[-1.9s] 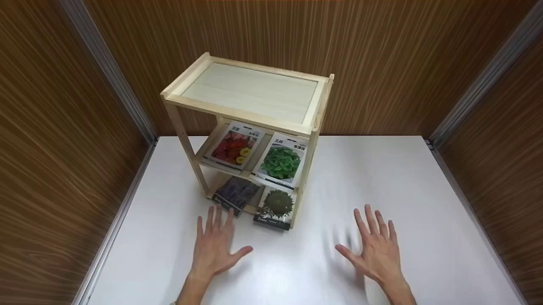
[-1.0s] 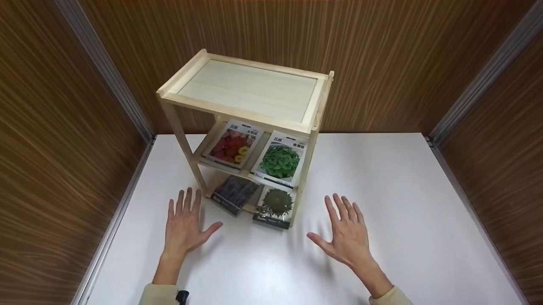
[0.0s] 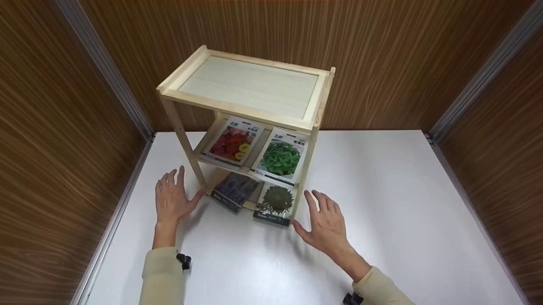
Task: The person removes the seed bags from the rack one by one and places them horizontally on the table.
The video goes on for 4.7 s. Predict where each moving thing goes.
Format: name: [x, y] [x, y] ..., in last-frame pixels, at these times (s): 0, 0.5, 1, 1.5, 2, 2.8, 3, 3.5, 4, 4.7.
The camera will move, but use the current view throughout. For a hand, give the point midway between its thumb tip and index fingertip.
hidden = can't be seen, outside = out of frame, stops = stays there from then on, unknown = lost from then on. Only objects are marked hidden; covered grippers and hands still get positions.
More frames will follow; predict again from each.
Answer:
three-tier wooden rack: [251, 135] [251, 135] [252, 134] [252, 134] [254, 135] [257, 135] [259, 135] [262, 135] stops

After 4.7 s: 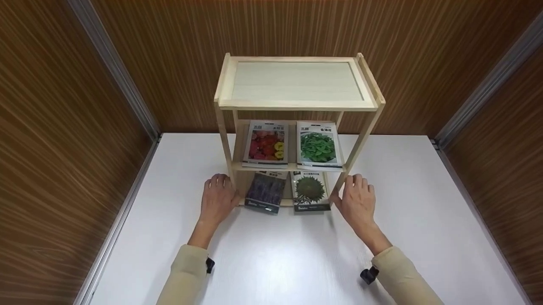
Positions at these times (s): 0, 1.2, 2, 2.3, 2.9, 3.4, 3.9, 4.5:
left hand: [238, 183] [239, 183] [238, 183] [238, 185] [235, 183] [245, 181] [258, 169] [265, 159]
right hand: [346, 183] [346, 183] [345, 183] [345, 184] [343, 189] [326, 184] [308, 171] [293, 156]

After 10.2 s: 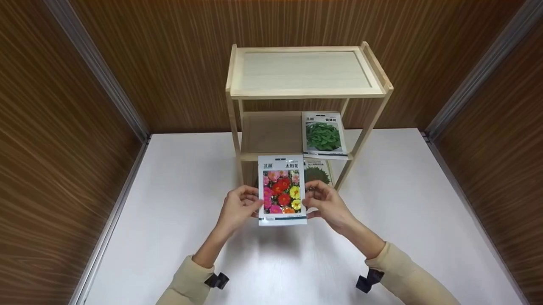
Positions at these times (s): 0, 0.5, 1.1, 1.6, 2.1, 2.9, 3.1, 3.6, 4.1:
red and yellow flower seed bag: [282, 190] [279, 198] [273, 209] [267, 216] [262, 222] [251, 226] [248, 227] [239, 228] [233, 229]
left hand: [266, 195] [264, 203] [258, 212] [253, 219] [248, 224] [239, 230] [236, 230] [227, 230] [221, 231]
right hand: [307, 194] [305, 202] [298, 212] [291, 219] [285, 224] [275, 230] [272, 231] [264, 230] [258, 230]

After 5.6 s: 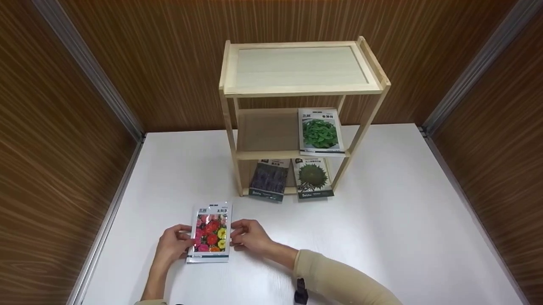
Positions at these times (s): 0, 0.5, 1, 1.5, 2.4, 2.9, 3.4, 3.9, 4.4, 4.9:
red and yellow flower seed bag: [210, 232] [206, 233] [203, 232] [200, 232] stops
left hand: [198, 233] [194, 233] [191, 232] [188, 232] [208, 212] [229, 200] [256, 189] [278, 178] [291, 165] [302, 161]
right hand: [236, 232] [231, 233] [228, 232] [224, 232] [248, 218] [283, 202] [312, 184] [330, 166] [336, 156] [340, 155]

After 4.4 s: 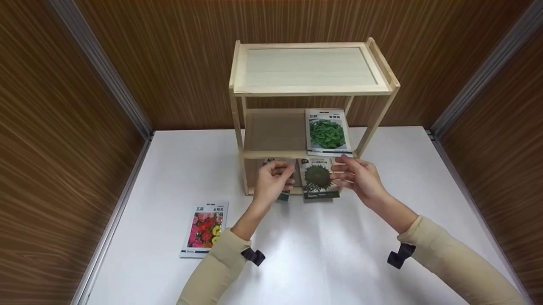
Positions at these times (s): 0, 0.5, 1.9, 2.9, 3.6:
green mint seed bag: [327, 132] [327, 132] [326, 145] [326, 150] [326, 160]
left hand: [297, 165] [309, 161] [316, 160] [313, 165] [309, 173]
right hand: [343, 157] [347, 155] [350, 170] [353, 170] [352, 163]

